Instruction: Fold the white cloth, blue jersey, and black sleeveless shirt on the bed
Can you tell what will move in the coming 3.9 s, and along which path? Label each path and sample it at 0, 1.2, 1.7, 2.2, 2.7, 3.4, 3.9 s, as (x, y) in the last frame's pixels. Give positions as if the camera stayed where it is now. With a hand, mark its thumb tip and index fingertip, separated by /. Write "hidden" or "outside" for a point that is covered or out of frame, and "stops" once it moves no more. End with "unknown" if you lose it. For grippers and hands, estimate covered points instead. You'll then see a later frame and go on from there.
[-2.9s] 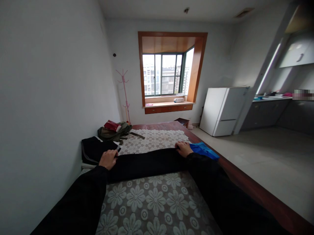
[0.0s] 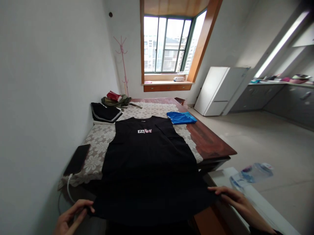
black sleeveless shirt: (149, 166) (148, 154) stops
left hand: (87, 211)/(91, 207) (112, 190)/(111, 189) (110, 194)/(110, 194) unknown
right hand: (221, 195)/(216, 195) (190, 180)/(190, 181) (189, 182)/(190, 184) (191, 184)/(190, 183) (192, 167)/(193, 169) (192, 169)/(190, 171) (192, 174)/(190, 171)

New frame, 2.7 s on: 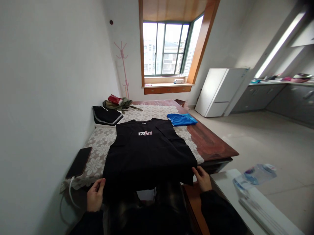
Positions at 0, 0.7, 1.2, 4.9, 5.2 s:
black sleeveless shirt: (149, 157) (150, 158) (150, 158) (148, 139) (147, 135)
right hand: (194, 169)/(194, 170) (193, 171)/(191, 173) (194, 175)/(192, 173) (211, 121)/(210, 121) (174, 111)/(174, 112)

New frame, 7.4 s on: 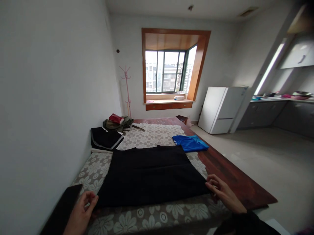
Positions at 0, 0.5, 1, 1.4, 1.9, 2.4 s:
left hand: (99, 195)/(94, 197) (96, 207)/(100, 202) (91, 189)/(92, 186) (109, 165)/(109, 165) (142, 171)/(142, 162) (148, 174)/(149, 163)
right hand: (205, 183)/(207, 183) (206, 192)/(201, 187) (209, 171)/(206, 169) (184, 156)/(183, 155) (156, 170)/(153, 161) (151, 173)/(150, 162)

